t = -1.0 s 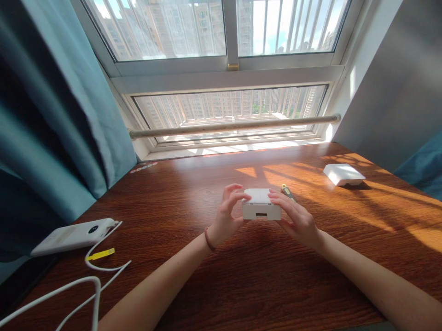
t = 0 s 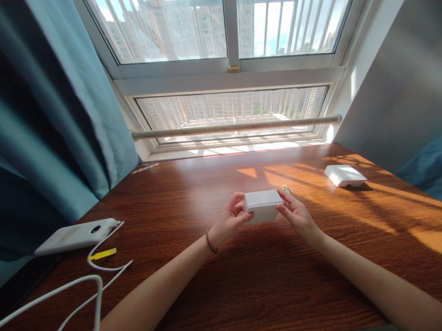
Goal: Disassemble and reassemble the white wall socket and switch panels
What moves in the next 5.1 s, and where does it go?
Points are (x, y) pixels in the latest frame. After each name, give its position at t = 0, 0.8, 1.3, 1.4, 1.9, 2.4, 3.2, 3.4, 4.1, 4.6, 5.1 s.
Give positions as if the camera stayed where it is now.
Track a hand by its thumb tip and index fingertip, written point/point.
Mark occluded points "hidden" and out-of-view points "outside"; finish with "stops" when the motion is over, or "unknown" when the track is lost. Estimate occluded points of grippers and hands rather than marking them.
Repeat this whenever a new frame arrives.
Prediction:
white square switch panel: (263, 205) (262, 207) (263, 217) (265, 213) (262, 208) (259, 200) (263, 200) (280, 190) (309, 184) (306, 185) (347, 186)
left hand: (253, 215)/(248, 200) (252, 214)/(251, 199) (251, 208)/(253, 195) (254, 211)/(257, 200) (252, 203)/(254, 204) (249, 203)/(255, 202) (252, 206)/(257, 200) (260, 216)/(258, 203) (263, 224)/(264, 216) stops
right hand: (277, 205)/(271, 190) (275, 208)/(272, 194) (278, 202)/(272, 200) (280, 198)/(272, 200) (277, 200)/(267, 200) (277, 198)/(267, 197) (275, 212)/(272, 192) (294, 202)/(293, 183) (322, 193)/(318, 181) (306, 192)/(320, 175) (341, 198)/(366, 180)

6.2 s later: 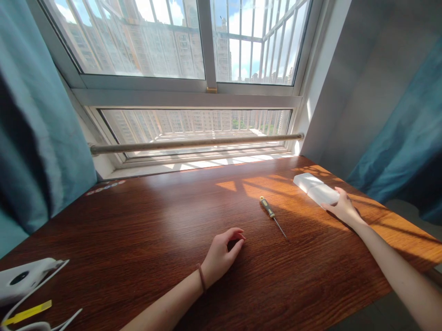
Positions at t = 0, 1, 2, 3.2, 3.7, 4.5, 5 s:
green and yellow screwdriver: (271, 214) (270, 209) (252, 226) (304, 194) (304, 195) (301, 194) (306, 202)
left hand: (243, 241)/(245, 235) (243, 240)/(246, 236) (255, 242)/(258, 250) (258, 265)/(259, 275) (258, 265)/(258, 276) (258, 264)/(259, 268) (227, 221)/(224, 204)
right hand: (322, 204)/(336, 188) (267, 212)/(270, 214) (256, 241)/(253, 235) (303, 199)/(305, 200) (303, 199)/(308, 201) (297, 194)/(301, 199) (227, 238)/(229, 207)

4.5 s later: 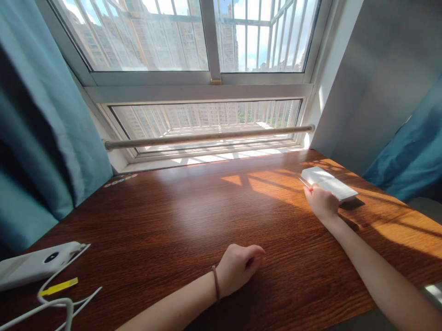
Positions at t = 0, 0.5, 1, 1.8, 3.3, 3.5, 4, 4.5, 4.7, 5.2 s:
green and yellow screwdriver: (309, 188) (315, 197) stops
left hand: (262, 258)/(263, 261) (231, 214)/(229, 198) (245, 238)/(250, 223) (244, 228)/(249, 223) stops
right hand: (305, 189)/(309, 194) (231, 231)/(233, 200) (231, 249)/(216, 233) (228, 234)/(219, 232) stops

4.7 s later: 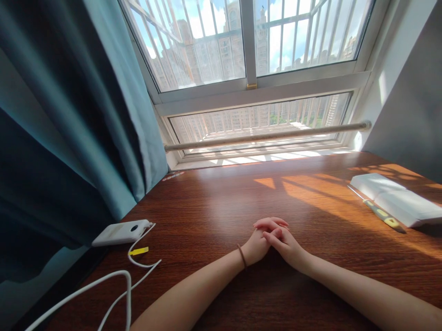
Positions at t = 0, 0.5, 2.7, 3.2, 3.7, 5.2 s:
white square switch panel: (412, 208) (412, 208) hidden (318, 205) (285, 230) (287, 233)
left hand: (282, 230)/(287, 227) (281, 230)/(287, 227) (293, 266)/(297, 267) (287, 246)/(286, 225) (287, 256)/(276, 212) (293, 262)/(279, 211)

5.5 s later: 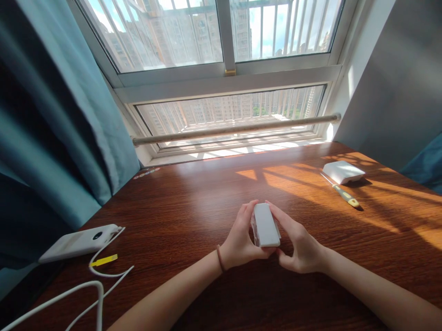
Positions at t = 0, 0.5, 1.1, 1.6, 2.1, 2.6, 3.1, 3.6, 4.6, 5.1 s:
white square switch panel: (266, 225) (267, 227) (248, 210) (245, 209) (239, 202) (238, 207) (238, 206) (232, 201) (247, 220) (245, 218)
left hand: (273, 252)/(261, 202) (276, 254)/(261, 202) (255, 216)/(242, 189) (250, 216)/(239, 186) (240, 202)/(234, 182) (247, 208)/(244, 188) (246, 211)/(243, 185) (232, 193)/(243, 190) (247, 211)/(258, 224) (254, 220)/(259, 207)
right hand: (280, 249)/(271, 207) (282, 248)/(272, 209) (257, 215)/(241, 205) (253, 213)/(241, 194) (248, 213)/(245, 180) (244, 217)/(248, 187) (244, 218)/(253, 194) (242, 228)/(244, 186) (254, 228)/(249, 199) (249, 202)/(251, 190)

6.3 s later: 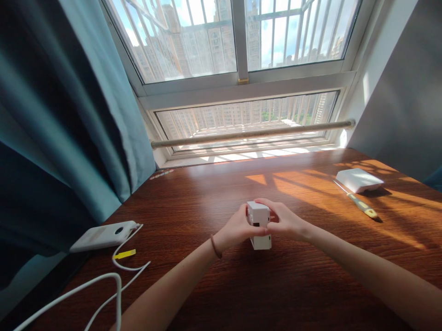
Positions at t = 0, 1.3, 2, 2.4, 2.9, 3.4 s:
white square switch panel: (260, 224) (256, 221) (256, 222) (259, 210) (257, 215) (257, 216)
left hand: (269, 233)/(262, 208) (269, 237)/(252, 194) (242, 197)/(265, 207) (265, 225)/(252, 201) (265, 224)/(258, 203) (263, 221)/(259, 203)
right hand: (266, 229)/(253, 213) (263, 235)/(251, 198) (263, 241)/(253, 192) (268, 231)/(254, 196) (264, 230)/(253, 196) (262, 226)/(255, 195)

